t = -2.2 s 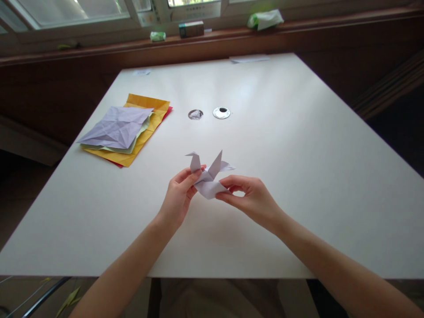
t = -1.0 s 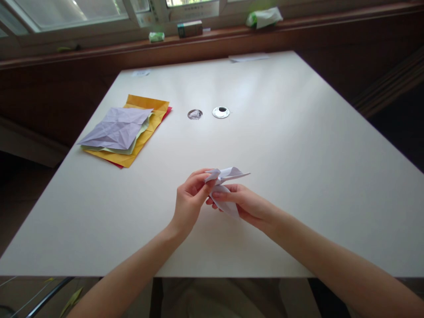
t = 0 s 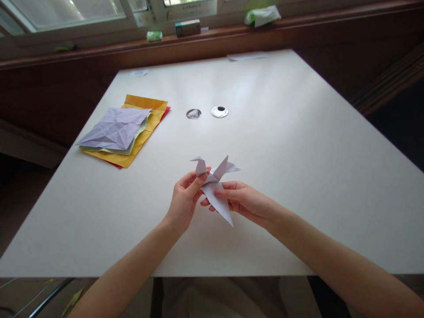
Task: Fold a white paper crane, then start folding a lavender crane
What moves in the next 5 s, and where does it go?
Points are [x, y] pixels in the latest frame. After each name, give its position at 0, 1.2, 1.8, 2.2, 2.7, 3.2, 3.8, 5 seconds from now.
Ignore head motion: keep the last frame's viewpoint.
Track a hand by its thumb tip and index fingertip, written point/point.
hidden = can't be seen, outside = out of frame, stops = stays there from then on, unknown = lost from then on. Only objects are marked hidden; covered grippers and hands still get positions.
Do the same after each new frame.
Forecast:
white paper crane: [213, 184] [207, 177] [204, 175] [201, 171] [203, 173] [205, 174] [211, 180] [208, 175]
left hand: [208, 174]/[213, 170] [198, 168]/[202, 167] [194, 165]/[198, 164] [192, 164]/[196, 163] [193, 167]/[194, 161] [195, 168]/[197, 163] [204, 176]/[208, 174] [201, 168]/[205, 167]
right hand: [214, 189]/[204, 193] [215, 201]/[213, 203] [221, 201]/[218, 206] [225, 183]/[219, 199] [222, 183]/[228, 195] [219, 179]/[215, 190] [218, 204]/[215, 202] [231, 181]/[220, 185]

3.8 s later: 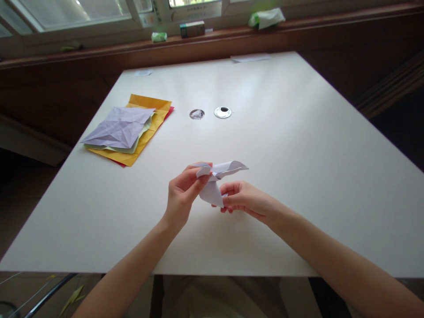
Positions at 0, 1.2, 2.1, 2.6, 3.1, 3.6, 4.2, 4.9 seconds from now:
left hand: [206, 176]/[211, 175] [203, 168]/[207, 167] [206, 174]/[211, 172] [208, 175]/[213, 173] [202, 168]/[206, 167] [209, 172]/[214, 169] [210, 173]/[209, 172] [212, 178]/[213, 178]
right hand: [219, 204]/[217, 202] [233, 181]/[222, 186] [232, 187]/[221, 195] [233, 179]/[227, 184] [241, 170]/[233, 167] [224, 187]/[218, 184] [230, 181]/[225, 181] [226, 178]/[225, 180]

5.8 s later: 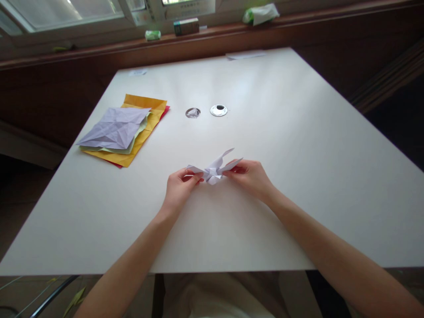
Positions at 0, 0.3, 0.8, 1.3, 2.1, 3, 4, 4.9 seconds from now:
white paper crane: [213, 172] [216, 169] [213, 169] [216, 167] [217, 167] [212, 178] [217, 171] [218, 164]
left hand: [205, 173]/[203, 175] [208, 172]/[206, 172] [206, 170]/[207, 167] [202, 168]/[204, 165] [203, 168]/[205, 166] [213, 178]/[198, 182] [209, 173]/[209, 175] [207, 171]/[202, 162]
right hand: [225, 173]/[221, 172] [227, 170]/[224, 173] [224, 171]/[225, 176] [226, 167]/[226, 165] [228, 167]/[230, 164] [223, 177]/[223, 179] [225, 169]/[227, 168] [229, 164]/[232, 165]

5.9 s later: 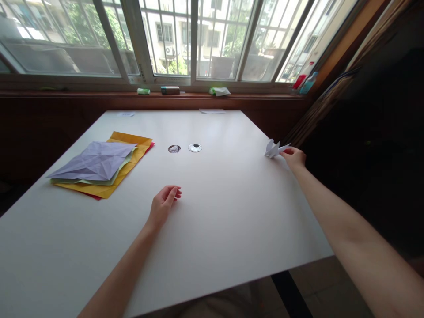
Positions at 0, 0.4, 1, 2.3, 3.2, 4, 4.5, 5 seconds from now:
white paper crane: [272, 150] [272, 150] [270, 150] [212, 175] [207, 173] [208, 175] [212, 178] [213, 178]
left hand: [178, 188]/[180, 190] [177, 188]/[180, 190] [178, 188]/[180, 190] [206, 181]/[208, 181] [202, 180]/[204, 181] [203, 182]/[206, 183] [207, 183]/[209, 184] [207, 186]/[211, 186]

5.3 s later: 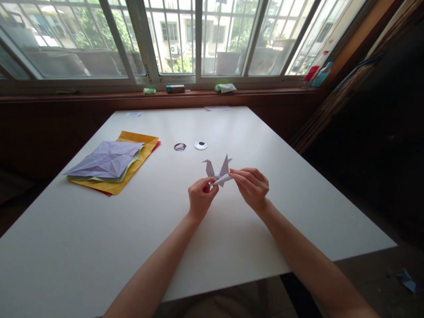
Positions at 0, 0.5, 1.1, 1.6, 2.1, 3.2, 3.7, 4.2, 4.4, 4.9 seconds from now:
white paper crane: [219, 175] [215, 173] [214, 172] [222, 173] [281, 145] stops
left hand: [213, 185]/[217, 184] [209, 181]/[211, 180] [208, 180]/[210, 180] [215, 184]/[215, 179] [207, 179]/[206, 174] [208, 192]/[205, 199] [132, 165]/[129, 158] [124, 168]/[112, 157] [117, 163]/[111, 160] [118, 170]/[112, 159]
right hand: [233, 176]/[227, 176] [231, 178]/[225, 179] [235, 175]/[228, 181] [231, 170]/[231, 172] [289, 145]/[288, 143] [253, 158]/[256, 154] [222, 170]/[219, 165] [220, 173]/[215, 174] stops

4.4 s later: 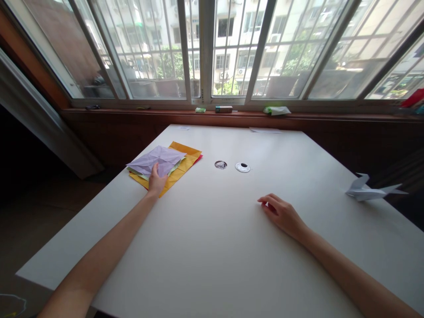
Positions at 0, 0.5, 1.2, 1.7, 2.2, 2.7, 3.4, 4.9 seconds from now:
creased lavender paper sheet: [156, 160] [157, 160] [157, 158] [192, 156] [240, 226] [238, 230] stops
pleated light green paper sheet: [174, 168] [174, 168] [169, 168] [156, 173] stops
left hand: [165, 169]/[161, 165] [164, 175]/[163, 165] [159, 175]/[156, 165] [187, 180]/[192, 167] [226, 236]/[224, 226] [226, 241]/[239, 230] [227, 244]/[238, 231] [231, 243]/[237, 228]
right hand: [265, 206]/[259, 205] [264, 206]/[259, 206] [264, 206]/[259, 206] [269, 202]/[264, 200] [263, 211]/[257, 205] [255, 221]/[246, 216] stops

